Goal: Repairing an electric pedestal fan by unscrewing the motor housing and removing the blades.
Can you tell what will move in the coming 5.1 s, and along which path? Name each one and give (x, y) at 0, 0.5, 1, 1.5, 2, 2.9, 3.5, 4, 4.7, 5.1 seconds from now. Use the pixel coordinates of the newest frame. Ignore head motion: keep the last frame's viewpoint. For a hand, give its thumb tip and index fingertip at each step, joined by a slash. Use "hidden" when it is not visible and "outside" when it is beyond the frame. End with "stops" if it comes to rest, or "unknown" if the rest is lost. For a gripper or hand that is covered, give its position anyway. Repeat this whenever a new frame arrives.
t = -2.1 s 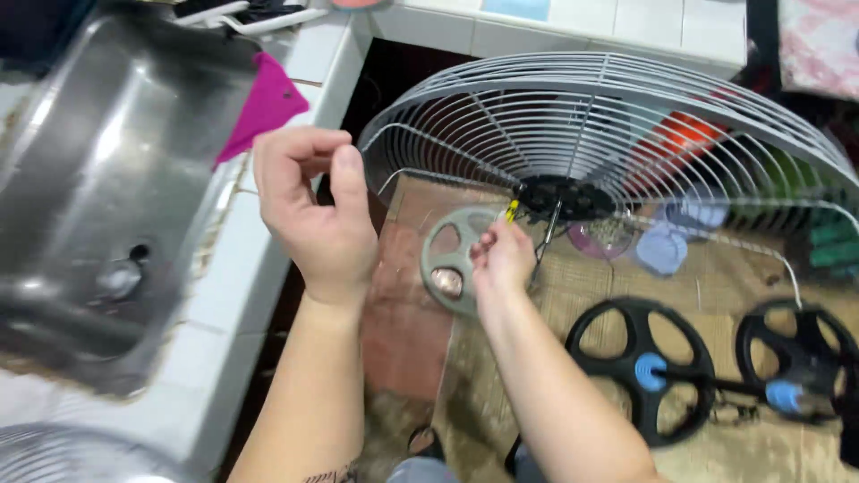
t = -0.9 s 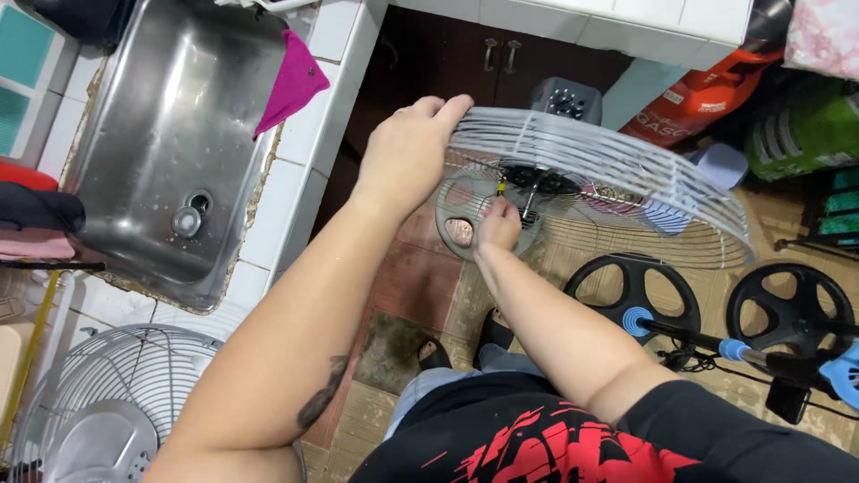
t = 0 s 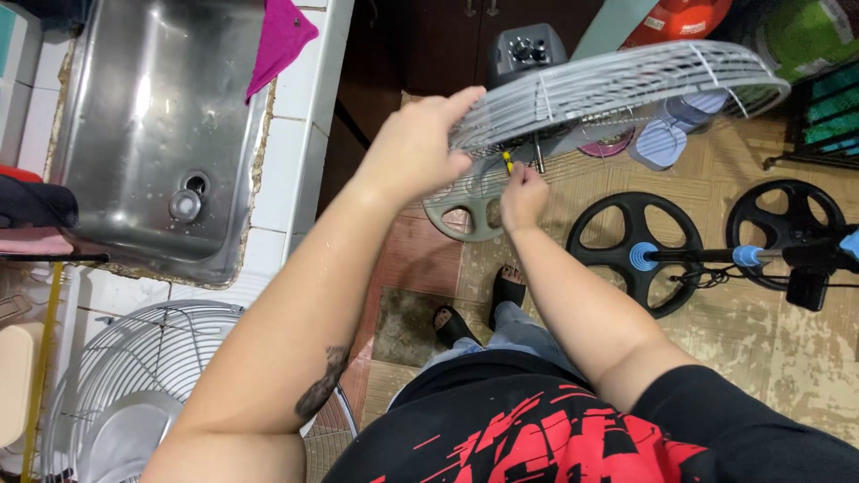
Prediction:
left hand: (462, 157)/(481, 85) (455, 155)/(473, 83) (456, 149)/(471, 76) (459, 145)/(470, 75) (456, 143)/(470, 74) (453, 137)/(464, 68) stops
right hand: (515, 162)/(512, 172) (510, 164)/(499, 175) (504, 157)/(496, 168) (492, 155)/(492, 164) (494, 150)/(484, 160) (497, 153)/(495, 155) (502, 152)/(492, 164) (493, 155)/(496, 162) (495, 147)/(487, 160) (494, 152)/(486, 160)

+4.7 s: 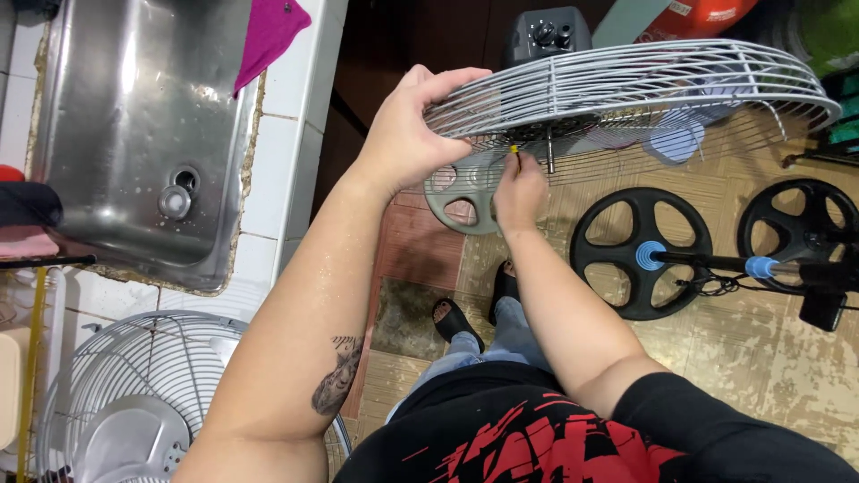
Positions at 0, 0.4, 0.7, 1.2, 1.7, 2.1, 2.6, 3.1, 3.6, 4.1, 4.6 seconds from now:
yellow and black screwdriver: (514, 152) (506, 158) (513, 156) (502, 160) (512, 148) (510, 151) (508, 156) (506, 161) (561, 162) (543, 166) (542, 163)
left hand: (466, 147)/(484, 73) (469, 143)/(485, 70) (466, 145)/(481, 72) (463, 142)/(481, 73) (463, 148)/(479, 77) (461, 145)/(474, 74) (462, 151)/(478, 80) (457, 150)/(472, 85) (455, 155)/(439, 81) (455, 291)/(426, 256) (482, 343)/(455, 316)
right hand: (509, 147)/(500, 161) (508, 152)/(499, 161) (509, 154)/(507, 155) (505, 145)/(495, 158) (516, 139)/(504, 152) (511, 150)/(507, 156) (512, 141)/(502, 163) (511, 147)/(503, 167) (531, 167)/(543, 174) (529, 176)/(521, 176) (525, 169)/(521, 171)

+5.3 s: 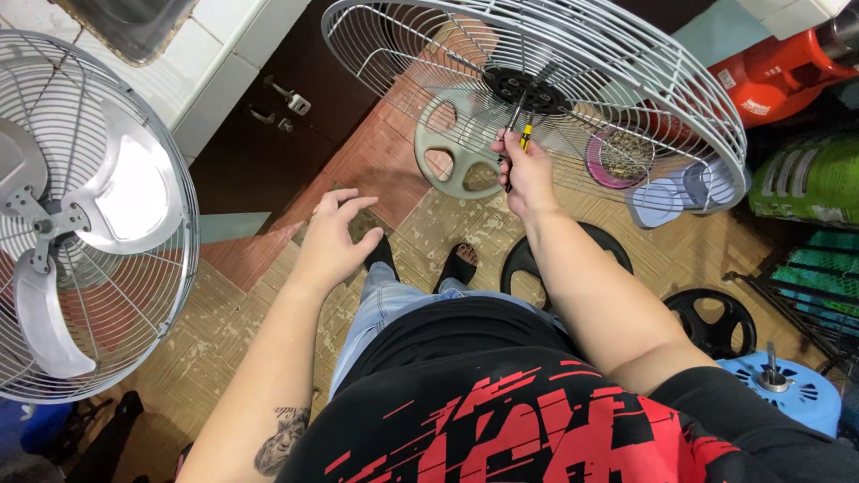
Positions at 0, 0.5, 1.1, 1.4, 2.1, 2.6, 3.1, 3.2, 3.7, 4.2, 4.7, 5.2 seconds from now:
yellow and black screwdriver: (526, 136) (533, 135) (571, 131) (570, 155) (477, 185) (477, 191) (475, 176) (477, 186) (495, 204) (460, 174) (446, 181) (419, 183)
silver three-blade fan propeller: (46, 225) (46, 225) (46, 225) (46, 225) (146, 172) (53, 160) (90, 46) (112, 57) (164, 72) (119, 185) (133, 183) (148, 177)
left hand: (378, 236)/(373, 200) (380, 237)/(376, 205) (372, 222)/(370, 196) (275, 196)/(274, 186) (148, 221)/(109, 195) (46, 238)/(14, 200) (116, 169)/(144, 116) (140, 172)/(165, 121) (187, 163)/(190, 137) (108, 214)/(119, 221) (114, 207)/(122, 213) (142, 206)/(129, 200)
right hand: (510, 133)/(501, 133) (510, 131)/(510, 135) (552, 126)/(547, 138) (560, 147)/(549, 156) (467, 193)/(465, 194) (461, 196)/(462, 200) (445, 170)/(440, 161) (446, 180)/(443, 165) (471, 205)/(475, 186) (448, 189)/(447, 178) (440, 207)/(437, 195) (422, 203)/(421, 186)

